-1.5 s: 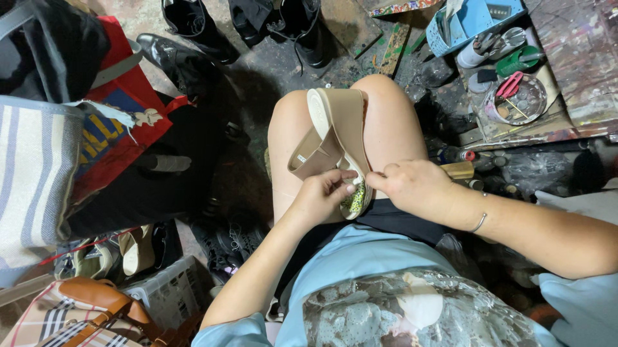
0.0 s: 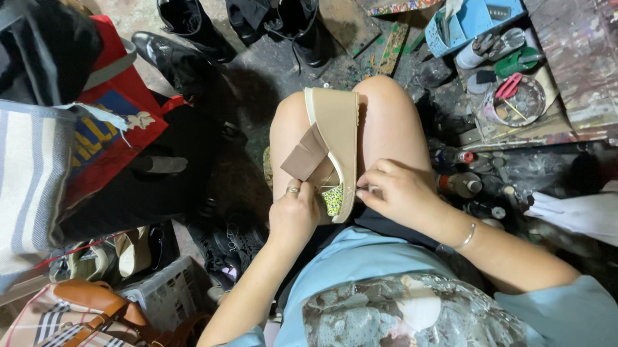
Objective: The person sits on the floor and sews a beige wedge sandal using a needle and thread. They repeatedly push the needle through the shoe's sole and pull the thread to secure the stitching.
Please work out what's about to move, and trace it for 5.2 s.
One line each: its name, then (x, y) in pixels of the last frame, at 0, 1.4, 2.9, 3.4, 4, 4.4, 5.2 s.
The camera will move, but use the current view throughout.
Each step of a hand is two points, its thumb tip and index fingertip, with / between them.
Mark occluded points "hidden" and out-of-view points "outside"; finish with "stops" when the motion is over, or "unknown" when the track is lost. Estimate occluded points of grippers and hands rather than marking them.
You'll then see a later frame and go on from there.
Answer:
wooden-handled stitching awl: hidden hidden (447, 161) (462, 165) (416, 177) (387, 184) (387, 184)
white sewing thread: (359, 188) (341, 191) (345, 187) (350, 184) (338, 188) (331, 189) (302, 193)
left hand: (310, 194)/(308, 189) (309, 195)/(304, 196) (311, 199)/(311, 192) (310, 202)/(310, 194) (307, 193)/(305, 194) (305, 192)/(304, 194) (241, 171)/(247, 179)
right hand: (362, 195)/(363, 187) (369, 195)/(370, 192) (381, 196)/(379, 190) (403, 178)/(388, 158) (374, 194)/(374, 188) (340, 146)/(340, 159) (329, 154)/(333, 167)

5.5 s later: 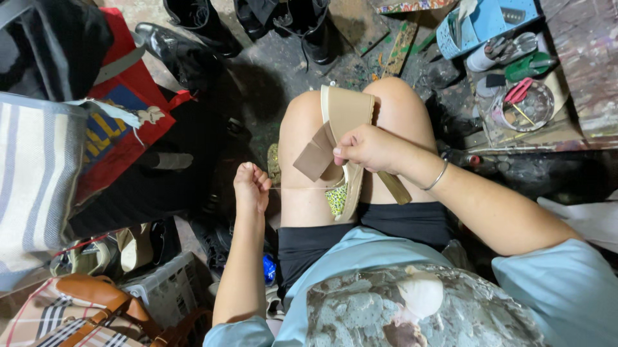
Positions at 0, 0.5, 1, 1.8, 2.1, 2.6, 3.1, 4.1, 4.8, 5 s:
beige wedge sandal: (339, 138) (347, 148) (342, 149) (340, 146) (339, 145) (341, 145) (340, 147) (343, 149) stops
wooden-handled stitching awl: (392, 184) hidden hidden (405, 177) (401, 181) (392, 181) (385, 182) hidden (395, 182) (401, 184)
white sewing thread: (303, 188) (322, 186) (375, 181) (367, 188) (365, 190) (390, 153) stops
left hand: (249, 162)/(252, 171) (254, 170)/(253, 170) (356, 194)/(347, 177) (350, 190)/(344, 178) (347, 191)/(342, 178) (346, 189)/(342, 180) (347, 190)/(343, 180) (352, 189)/(349, 182) (355, 191)/(350, 179) (357, 191)/(353, 180)
right hand: (335, 153)/(339, 166) (400, 180)/(394, 178) (398, 167)/(398, 155) (406, 190)/(372, 181) (413, 189)/(367, 182) (401, 192)/(359, 181) (397, 194)/(355, 182) (396, 193)/(364, 190) (412, 196)/(364, 182) (415, 198)/(369, 180)

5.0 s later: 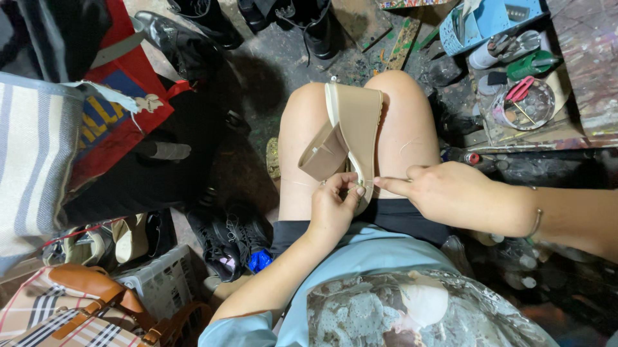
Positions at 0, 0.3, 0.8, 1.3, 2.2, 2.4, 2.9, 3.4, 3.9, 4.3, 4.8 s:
wooden-handled stitching awl: (406, 180) (402, 181) (423, 175) (445, 168) (442, 179) (442, 178) (440, 175) (443, 177) (457, 177) (455, 170) (485, 162)
white sewing thread: (394, 147) (394, 147) (394, 147) (394, 147) (404, 149) (405, 149) (346, 192) (358, 187) (362, 182) (363, 183) (374, 178)
left hand: (360, 188)/(355, 176) (362, 187)/(357, 177) (361, 183)/(357, 175) (346, 183)/(352, 174) (345, 192)/(341, 192) (340, 191)/(337, 192) (338, 183)/(340, 187) (353, 191)/(352, 185) (356, 191)/(362, 176) (355, 191)/(361, 176) (354, 182)/(357, 175)
right hand: (419, 195)/(372, 177) (418, 197)/(377, 177) (385, 185)/(364, 179) (387, 186)/(379, 176) (371, 191)/(380, 190) (371, 190)/(380, 189) (379, 191)/(379, 186) (381, 193)/(381, 186) (394, 191)/(389, 187) (394, 189)/(390, 185) (425, 177)/(413, 174)

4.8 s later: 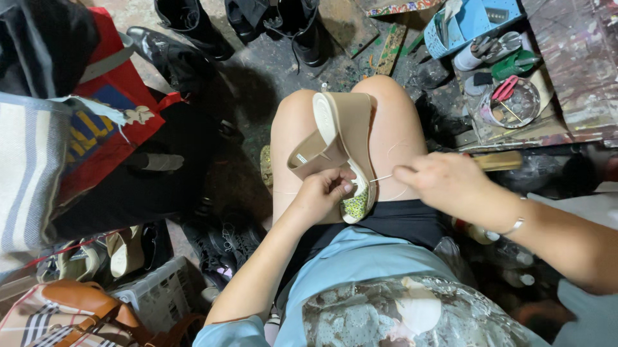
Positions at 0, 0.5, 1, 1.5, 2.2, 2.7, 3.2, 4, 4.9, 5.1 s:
wooden-handled stitching awl: (478, 163) (463, 181) hidden hidden (465, 155) (425, 169) (392, 180) (396, 185) (434, 178) (445, 176)
white sewing thread: (365, 182) (365, 187) (358, 178) (362, 191) (365, 181) (364, 184) (329, 189) (310, 196) (368, 184) (399, 177)
left hand: (350, 187)/(354, 180) (332, 179)/(323, 188) (335, 180)/(325, 189) (334, 184)/(325, 190) (336, 186)/(326, 192) (337, 189)/(323, 197) (312, 202)/(309, 201) (261, 175)/(260, 190) (358, 204)/(346, 188) (359, 203)/(350, 190)
right hand: (419, 180)/(408, 178) (391, 240)/(366, 169) (366, 179)/(372, 175) (369, 197)/(371, 191) (399, 172)/(403, 171) (378, 196)/(378, 182) (335, 151)/(336, 166) (329, 159)/(337, 172) (400, 187)/(395, 181) (421, 141)/(428, 128)

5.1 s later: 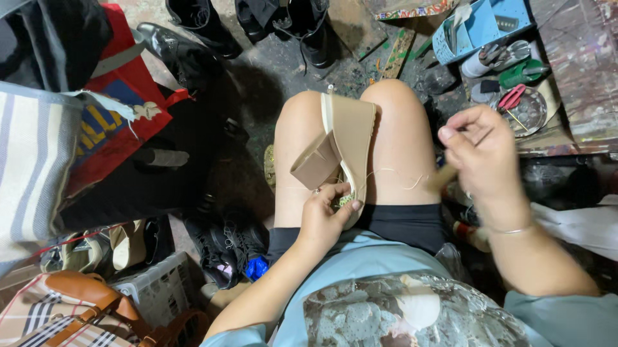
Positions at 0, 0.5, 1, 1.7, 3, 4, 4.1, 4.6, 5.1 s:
wooden-handled stitching awl: (443, 177) (398, 177) (398, 177) (391, 180) (392, 181) (440, 174) (438, 175) (441, 179) (442, 180)
white sewing thread: (398, 177) (361, 189) (354, 186) (354, 187) hidden (348, 189) (347, 188) (348, 190) (322, 197)
left hand: (357, 202)/(348, 189) (349, 199)/(344, 179) (348, 201)/(344, 178) (348, 201)/(344, 182) (352, 200)/(346, 183) (345, 196)/(339, 190) (344, 194)/(343, 191) (338, 195)/(340, 191) (281, 214)/(285, 206)
right hand: (421, 142)/(428, 129) (396, 186)/(367, 178) (401, 186)/(367, 182) (404, 186)/(357, 183) (402, 192)/(359, 184) (364, 188)/(368, 182) (363, 186)/(369, 181) (367, 189)/(372, 184) (368, 188)/(375, 185)

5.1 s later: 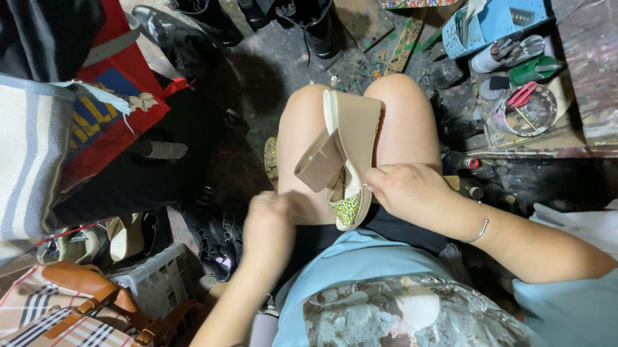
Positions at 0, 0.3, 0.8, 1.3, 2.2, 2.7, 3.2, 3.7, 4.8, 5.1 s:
wooden-handled stitching awl: (450, 182) (450, 183) (450, 183) (448, 181) (460, 175) (467, 157) (484, 179) (461, 178) hidden hidden
white sewing thread: (323, 196) (278, 187) (329, 194) (351, 191) (357, 190) (354, 186) (373, 174) (354, 187) (355, 185) (367, 176)
left hand: (282, 212)/(285, 204) (207, 191)/(202, 186) (309, 205)/(316, 198) (340, 195)/(343, 190) (356, 191)/(352, 186) (365, 205)/(357, 175) (357, 204)/(335, 191) (348, 204)/(316, 200) (335, 192)/(324, 198) (335, 193)/(324, 199)
right hand: (372, 189)/(379, 186) (371, 188)/(378, 185) (371, 188)/(378, 184) (379, 191)/(378, 187) (393, 189)/(386, 185) (398, 180)/(389, 178) (394, 215)/(386, 164) (376, 188)/(379, 179) (381, 187)/(374, 178) (393, 168)/(397, 161)

